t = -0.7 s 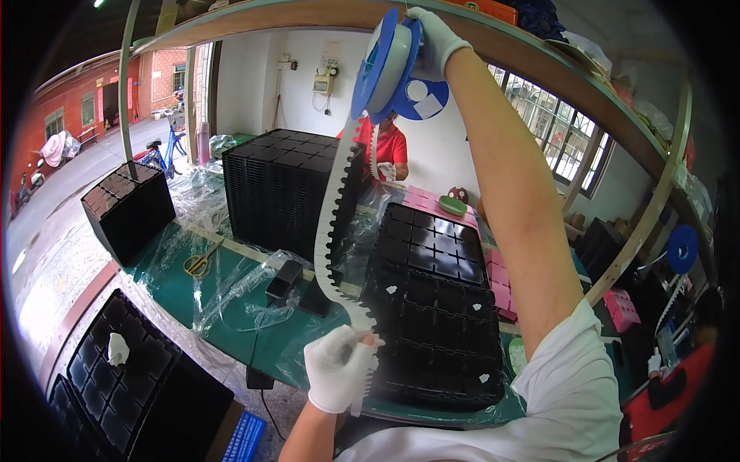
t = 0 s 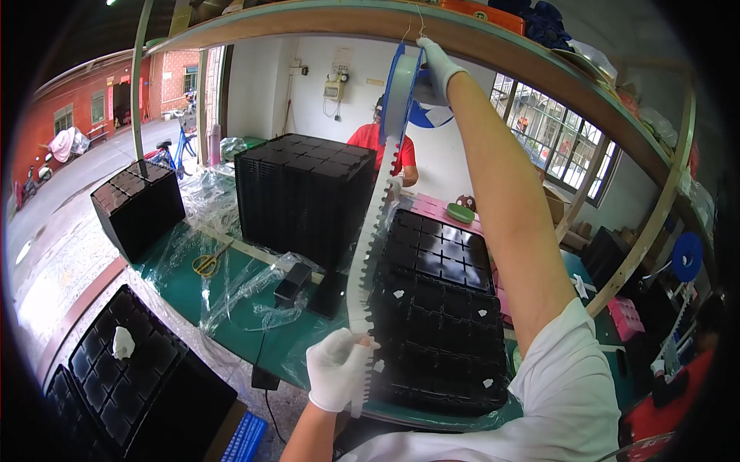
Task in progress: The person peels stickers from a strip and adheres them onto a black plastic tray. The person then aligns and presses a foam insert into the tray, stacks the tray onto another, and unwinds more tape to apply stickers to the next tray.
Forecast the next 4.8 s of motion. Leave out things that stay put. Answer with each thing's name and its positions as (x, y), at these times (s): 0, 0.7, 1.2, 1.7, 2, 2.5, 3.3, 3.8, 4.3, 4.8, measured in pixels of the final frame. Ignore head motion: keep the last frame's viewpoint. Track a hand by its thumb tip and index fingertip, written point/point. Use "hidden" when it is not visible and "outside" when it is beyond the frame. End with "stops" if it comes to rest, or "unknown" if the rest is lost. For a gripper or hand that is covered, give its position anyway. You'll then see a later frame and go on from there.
white sticker strip: (367, 243) (348, 276) (344, 325) stops
small white sticker piece: (399, 293) (399, 293) (399, 293) (399, 293) (399, 293) (399, 293) (399, 293) (403, 294) (417, 291) hidden
left hand: (365, 339)/(367, 338) (347, 292)/(346, 289) (333, 333)/(326, 316) (377, 380)/(374, 367) (381, 379)/(372, 368) (373, 375)/(344, 343) (356, 382)/(347, 345) (359, 379)/(345, 344) (354, 381)/(341, 346) (350, 379)/(336, 348)
right hand: (417, 35)/(415, 64) (544, 403)/(542, 403) (541, 391)/(540, 385) (468, 391)/(470, 382) (405, 391)/(399, 361) (391, 369)/(392, 359) (388, 374)/(385, 368) (407, 290)/(414, 290) (426, 293)/(429, 288) (481, 317)/(489, 317)

